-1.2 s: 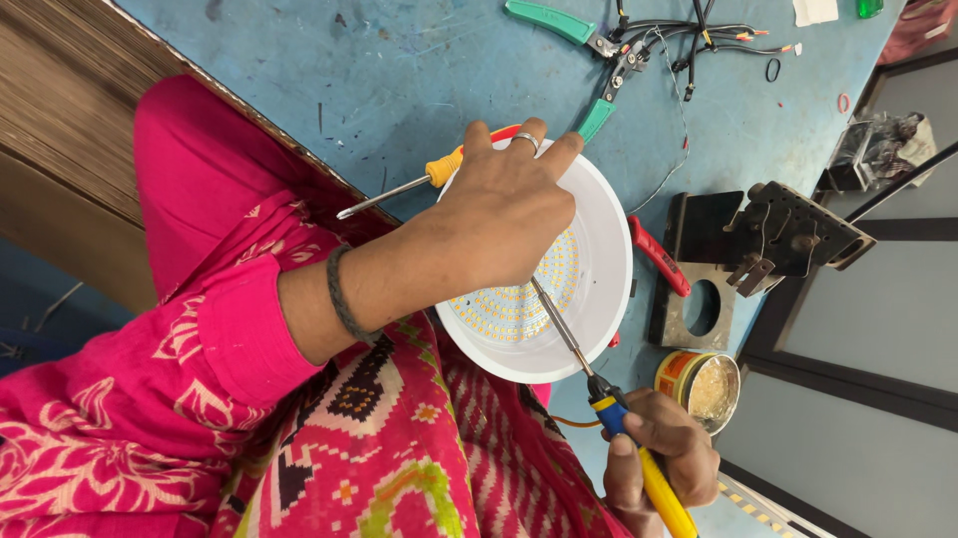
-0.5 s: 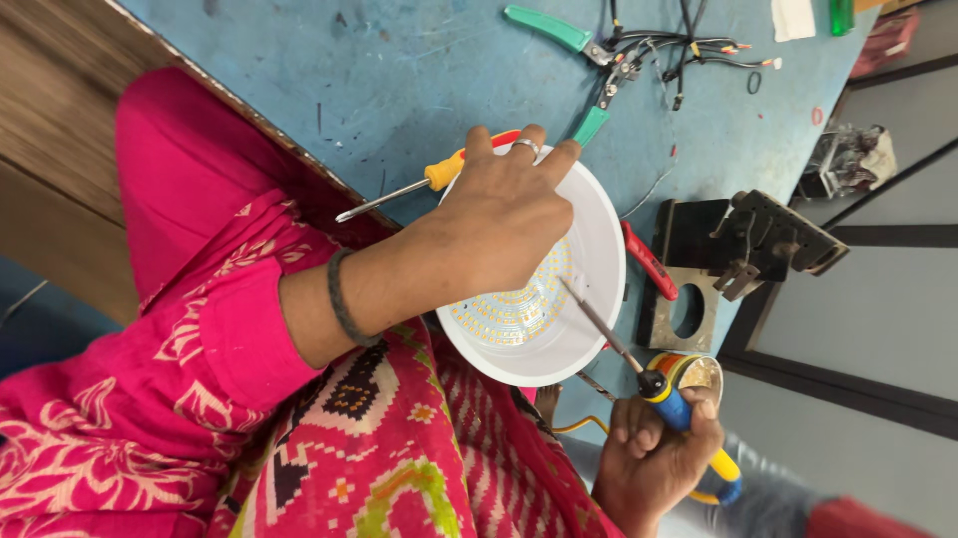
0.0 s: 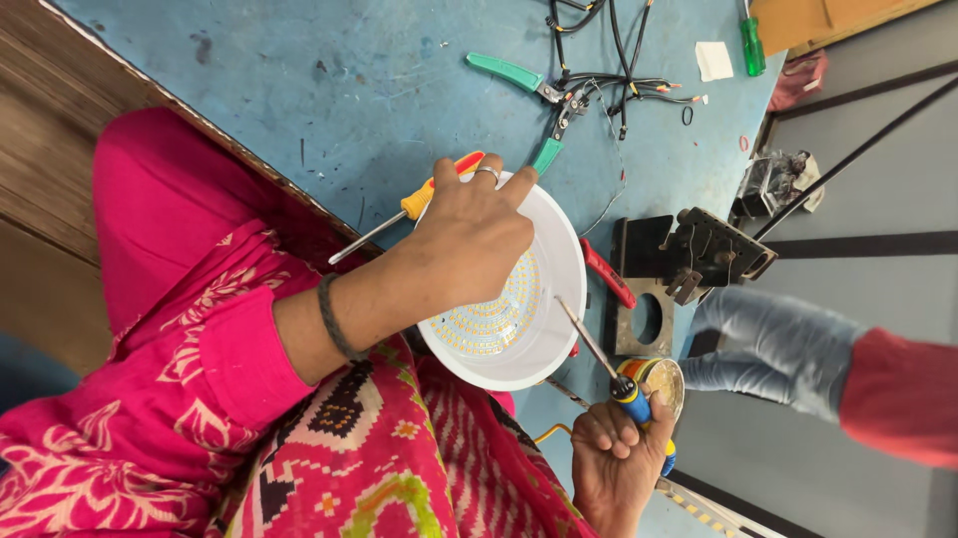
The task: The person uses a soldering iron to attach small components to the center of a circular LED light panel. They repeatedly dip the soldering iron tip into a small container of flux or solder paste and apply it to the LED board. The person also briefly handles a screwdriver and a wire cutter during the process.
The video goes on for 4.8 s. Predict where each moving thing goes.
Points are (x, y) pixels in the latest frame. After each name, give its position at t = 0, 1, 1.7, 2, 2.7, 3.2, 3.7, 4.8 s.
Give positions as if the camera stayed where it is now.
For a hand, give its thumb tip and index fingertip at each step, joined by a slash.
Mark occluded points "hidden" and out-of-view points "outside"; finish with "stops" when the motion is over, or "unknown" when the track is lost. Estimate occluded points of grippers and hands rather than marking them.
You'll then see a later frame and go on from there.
yellow and blue soldering iron: (632, 400) (601, 441) (566, 459) (544, 448) (532, 432) (519, 425) (555, 438) (527, 418)
left hand: (484, 258)/(492, 249) (468, 266)/(462, 260) (468, 258)/(467, 256) (467, 258)/(466, 256) (462, 260)/(459, 255) (458, 262)/(455, 257) (453, 271)/(450, 262) (462, 276)/(449, 270)
right hand: (667, 396)/(642, 396) (617, 450)/(612, 445) (585, 470)/(580, 454) (564, 461)/(565, 454) (537, 446)/(558, 439) (519, 433)/(538, 440) (562, 451)/(587, 444) (526, 427)/(543, 426)

